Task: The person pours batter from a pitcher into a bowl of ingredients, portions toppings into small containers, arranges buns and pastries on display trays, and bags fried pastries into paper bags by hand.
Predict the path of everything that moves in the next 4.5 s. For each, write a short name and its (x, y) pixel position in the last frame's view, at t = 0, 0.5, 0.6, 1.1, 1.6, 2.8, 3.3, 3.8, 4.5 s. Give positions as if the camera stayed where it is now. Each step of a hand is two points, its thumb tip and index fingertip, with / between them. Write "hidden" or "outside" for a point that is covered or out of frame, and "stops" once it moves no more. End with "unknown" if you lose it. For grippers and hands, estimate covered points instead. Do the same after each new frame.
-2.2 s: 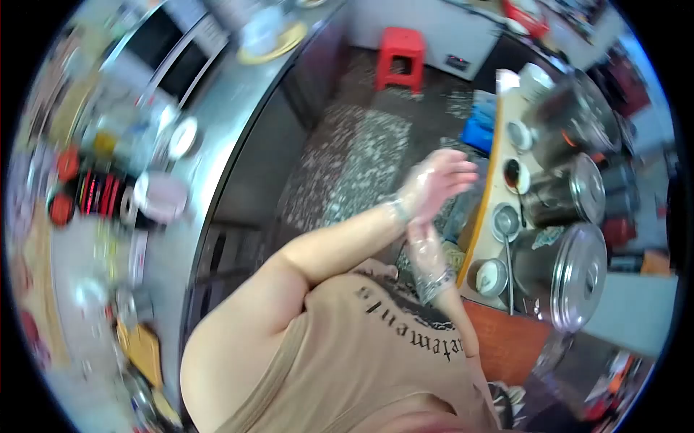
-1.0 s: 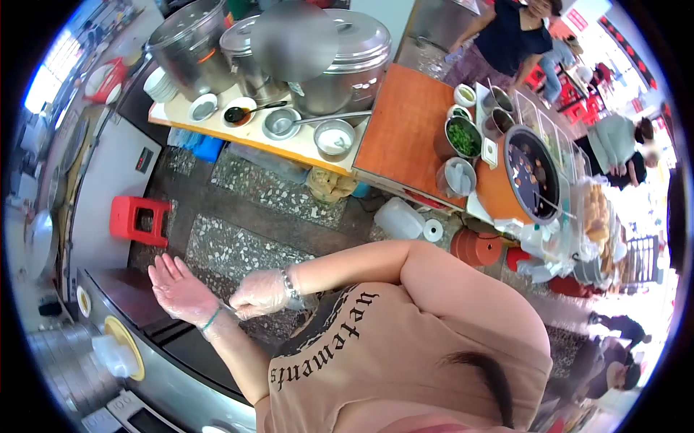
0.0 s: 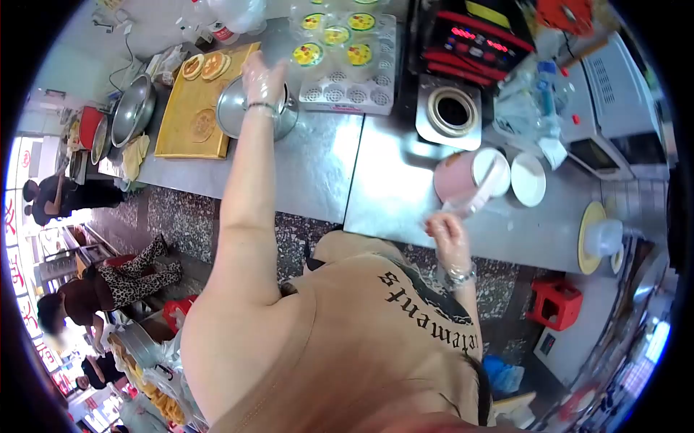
bagged drink cup with yellow lid: (308, 56) (308, 56) (305, 55) (301, 53) (359, 149) (372, 154) (371, 158) (374, 170) (212, 267)
bagged drink cup with yellow lid: (359, 56) (359, 56) (359, 56) (359, 56) (359, 56) (359, 56) (359, 56) (358, 52) (144, 236)
left hand: (283, 59)/(268, 59) (277, 53)/(286, 55) (279, 60)/(287, 60) (272, 48)/(282, 50) (343, 134)/(344, 114) (336, 26)/(335, 14) (339, 46)/(345, 31) (358, 47)/(357, 45) (162, 313)/(168, 317)
right hand: (432, 221)/(428, 221) (311, 72)/(319, 60) (302, 58)/(314, 51) (314, 31)/(314, 36) (358, 126)/(351, 133) (381, 145)/(373, 139) (383, 149)/(373, 143) (381, 168)/(373, 162) (182, 276)/(185, 277)

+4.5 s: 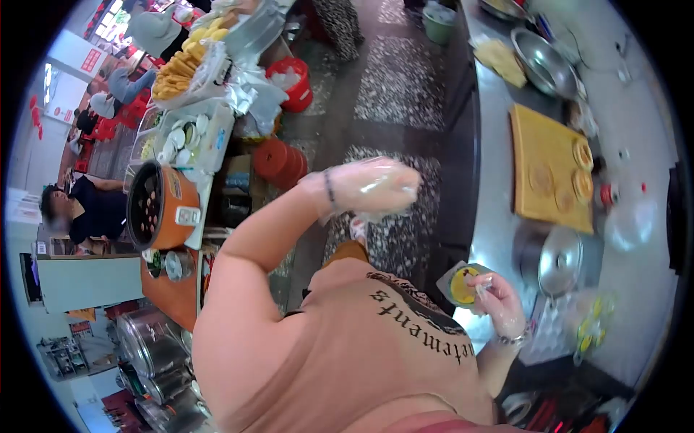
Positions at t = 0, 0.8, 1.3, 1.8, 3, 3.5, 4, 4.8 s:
bagged drink cup with yellow lid: (463, 286) outside outside hidden outside outside outside hidden
bagged drink cup with yellow lid: (487, 134) outside outside outside outside outside outside hidden
left hand: (408, 200)/(397, 203) outside outside outside outside unknown
right hand: (484, 288)/(476, 281) outside outside outside outside unknown

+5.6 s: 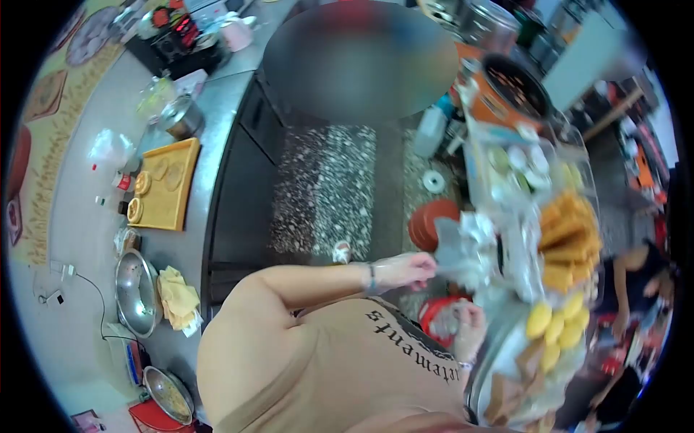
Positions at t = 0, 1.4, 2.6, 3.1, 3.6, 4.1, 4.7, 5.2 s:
left hand: (433, 276)/(435, 274) outside outside outside outside outside outside outside
right hand: (462, 311)/(462, 310) outside outside outside outside outside outside outside

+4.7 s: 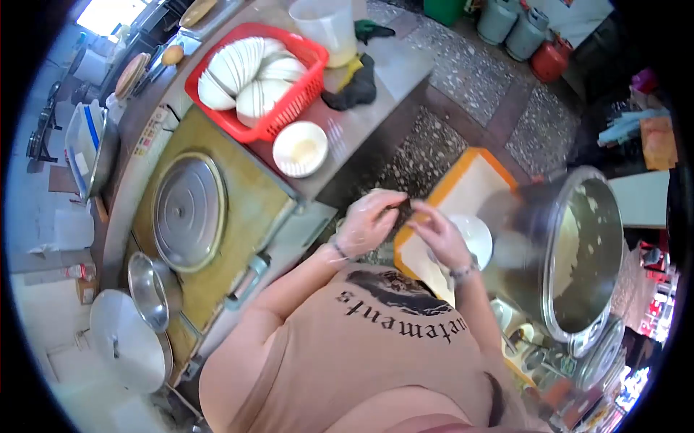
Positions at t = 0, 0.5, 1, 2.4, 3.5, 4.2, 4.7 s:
translucent plastic pitcher: (325, 28) (325, 28) outside outside outside outside outside
left hand: (390, 212)/(399, 200) (273, 124)/(278, 113) (377, 20)/(373, 18) outside outside outside outside
right hand: (416, 226)/(416, 204) (318, 17)/(328, 31) outside outside outside outside outside

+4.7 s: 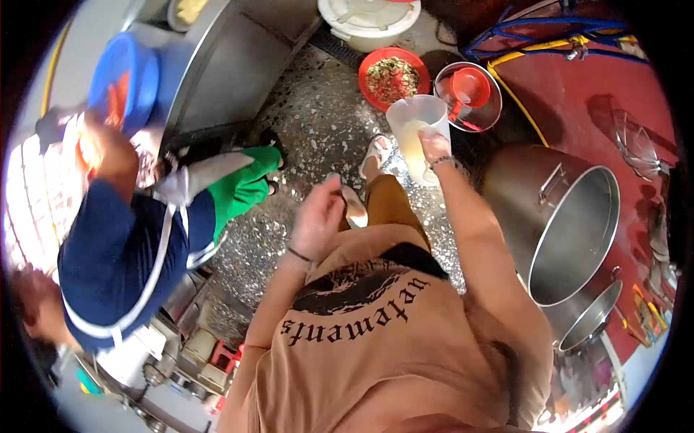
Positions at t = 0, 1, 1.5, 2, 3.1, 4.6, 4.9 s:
translucent plastic pitcher: (418, 135) (404, 116) (408, 112) (423, 122) (504, 391) (556, 397) (539, 404)
left hand: (338, 204)/(337, 183) (336, 152)/(336, 148) (320, 145)/(322, 135) (323, 144)/(333, 133) (511, 391)/(522, 386) (561, 396)/(565, 394) (544, 405)/(546, 405)
right hand: (418, 133)/(422, 136) (403, 90)/(405, 92) (406, 80)/(411, 83) (420, 151)/(428, 154) (497, 410)/(493, 406) (555, 402)/(553, 400) (539, 408)/(537, 406)

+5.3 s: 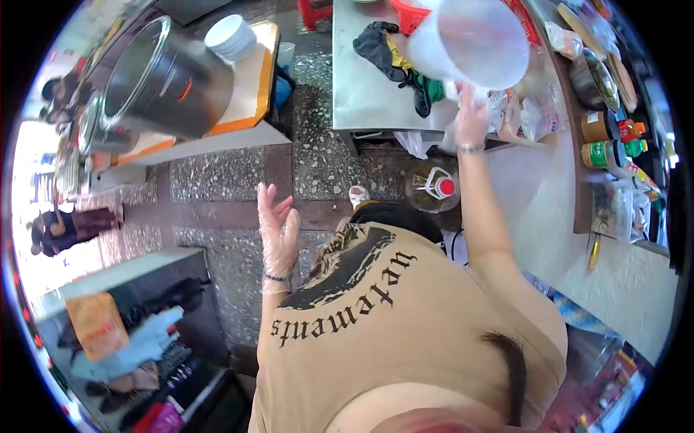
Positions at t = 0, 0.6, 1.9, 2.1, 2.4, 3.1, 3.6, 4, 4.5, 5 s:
translucent plastic pitcher: (471, 43) (476, 49) (479, 59) (479, 59) (479, 59) hidden hidden hidden hidden hidden
green and black cloth: (429, 92) (429, 92) (429, 92) (410, 88) (400, 68) hidden hidden hidden hidden hidden
left hand: (291, 214)/(260, 186) (276, 51)/(282, 33) (348, 28)/(361, 32) (346, 27)/(361, 32) (349, 17)/(366, 21) outside outside outside outside/(153, 2) (120, 35)/(118, 40)
right hand: (466, 88)/(458, 86) (453, 45)/(451, 55) (405, 83)/(434, 94) (410, 88)/(429, 98) (383, 68)/(407, 79) outside outside outside outside (123, 22)/(123, 24)

